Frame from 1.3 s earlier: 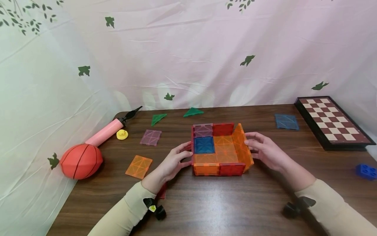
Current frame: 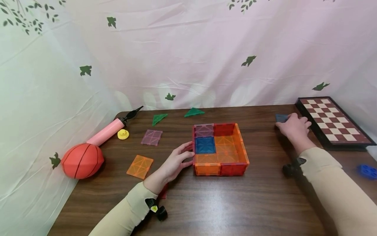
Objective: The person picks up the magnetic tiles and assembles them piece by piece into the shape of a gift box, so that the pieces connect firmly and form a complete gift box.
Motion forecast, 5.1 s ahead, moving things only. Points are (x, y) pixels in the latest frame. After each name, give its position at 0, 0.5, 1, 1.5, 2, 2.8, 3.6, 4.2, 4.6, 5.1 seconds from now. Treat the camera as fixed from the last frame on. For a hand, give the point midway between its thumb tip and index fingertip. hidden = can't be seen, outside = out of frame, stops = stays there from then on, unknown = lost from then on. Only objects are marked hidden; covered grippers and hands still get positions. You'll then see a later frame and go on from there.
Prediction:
blue square magnetic tile: (287, 121) (272, 114) (223, 117) (204, 132) stops
orange square magnetic tile: (140, 167) (140, 167) (140, 167) (140, 167) (140, 167) (140, 167) (144, 162) (182, 136) (221, 126) (230, 128)
left hand: (197, 147) (197, 148) (197, 148) (197, 147) (197, 148) (176, 153) (147, 162) (186, 138) (227, 128) (237, 129)
right hand: (291, 120) (275, 112) (225, 119) (205, 134) (206, 134) (241, 127) (242, 138) stops

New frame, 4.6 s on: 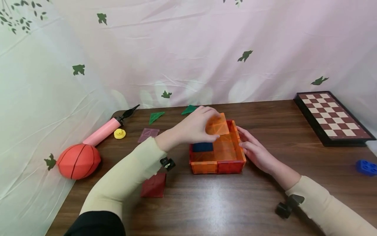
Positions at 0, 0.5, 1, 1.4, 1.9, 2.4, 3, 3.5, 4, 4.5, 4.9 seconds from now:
orange square magnetic tile: (217, 125) (226, 125) (226, 128) stops
purple square magnetic tile: (148, 135) (148, 135) (148, 135) (148, 135) (150, 134) (150, 134) (171, 125) (199, 144) (202, 150) stops
left hand: (223, 126) (234, 127) (233, 128) (201, 113) (154, 132) (152, 135) (175, 129) (202, 151) (205, 158) (204, 158) (184, 165)

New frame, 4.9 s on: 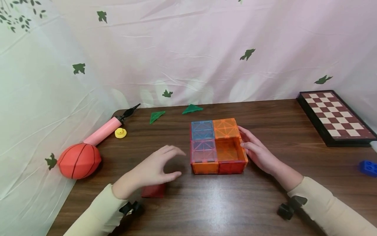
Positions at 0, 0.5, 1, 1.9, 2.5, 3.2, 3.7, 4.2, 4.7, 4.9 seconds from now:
red square magnetic tile: (154, 187) (154, 185) (158, 180) (227, 150) (234, 149) (206, 153) stops
left hand: (185, 166) (160, 189) (162, 182) (234, 159) (242, 155) (233, 150) (196, 155) (191, 151) (188, 139) (188, 139)
right hand: (241, 135) (240, 126) (238, 125) (237, 124) (237, 125) (238, 125) (238, 124) (246, 131) (252, 145) (248, 137)

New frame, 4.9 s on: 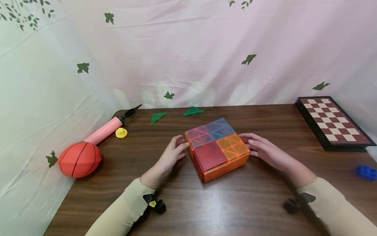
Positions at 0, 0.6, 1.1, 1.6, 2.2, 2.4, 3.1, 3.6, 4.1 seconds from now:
light green triangular magnetic tile: (157, 117) (157, 117) (157, 117) (158, 116) (158, 116) (159, 119) (201, 127) (208, 137) (208, 137)
left hand: (189, 140) (197, 140) (177, 123) (155, 113) (157, 115) (157, 116) (197, 126) (207, 136) (208, 136)
right hand: (248, 139) (244, 142) (245, 139) (237, 124) stops

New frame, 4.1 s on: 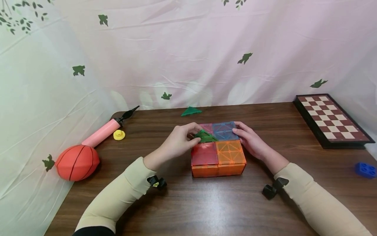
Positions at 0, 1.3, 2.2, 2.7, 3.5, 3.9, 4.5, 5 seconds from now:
dark green triangular magnetic tile: (191, 111) (191, 111) (192, 111) (190, 117) (186, 122) (192, 113) (223, 127) (227, 134)
left hand: (204, 136) (203, 136) (187, 113) (186, 122) (186, 121) (193, 111) (223, 125) (225, 131)

